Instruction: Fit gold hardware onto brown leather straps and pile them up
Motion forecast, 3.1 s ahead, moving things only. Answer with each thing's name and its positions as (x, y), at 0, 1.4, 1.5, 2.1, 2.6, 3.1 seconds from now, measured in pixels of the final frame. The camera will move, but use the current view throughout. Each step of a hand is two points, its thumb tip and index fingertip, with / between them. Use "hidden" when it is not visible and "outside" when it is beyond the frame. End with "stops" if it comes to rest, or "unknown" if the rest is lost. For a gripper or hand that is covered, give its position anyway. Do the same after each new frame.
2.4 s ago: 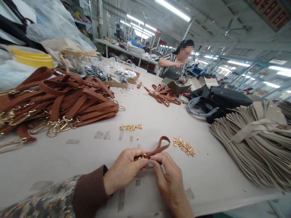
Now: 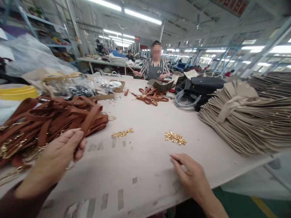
brown leather strap with gold clasp: (87, 124) (143, 143) (144, 143) (147, 139) stops
small gold rivet: hidden hidden (139, 157) (139, 150) hidden hidden
left hand: (84, 134)/(83, 142) (139, 155)/(145, 157) (139, 156)/(146, 157) (137, 150)/(144, 141) (138, 151)/(142, 145) (141, 154)/(143, 154)
right hand: (173, 162)/(170, 158) (140, 154)/(139, 155) (141, 154)/(140, 156) (153, 146)/(154, 144) (166, 138)/(164, 141) (147, 154)/(145, 155)

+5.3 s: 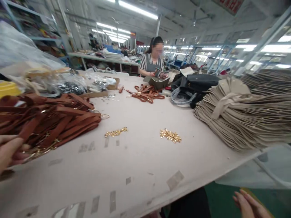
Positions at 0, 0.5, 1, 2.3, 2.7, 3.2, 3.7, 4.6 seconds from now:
brown leather strap with gold clasp: hidden (108, 118) (118, 131) (138, 142) (139, 143) (139, 143) (142, 142) hidden

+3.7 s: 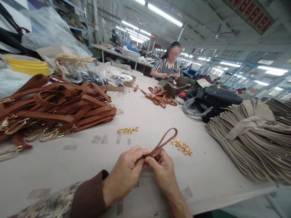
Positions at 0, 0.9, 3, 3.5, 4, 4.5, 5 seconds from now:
brown leather strap with gold clasp: hidden hidden hidden hidden (83, 92) (129, 118) (141, 135)
right hand: (146, 157)/(151, 159) (174, 144)/(172, 149) unknown

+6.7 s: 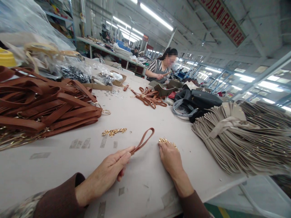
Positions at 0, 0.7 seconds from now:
brown leather strap with gold clasp: (141, 144) (145, 148)
left hand: (132, 153)/(134, 148) (133, 160)/(133, 161)
right hand: (162, 147)/(158, 145) (140, 162)/(137, 160)

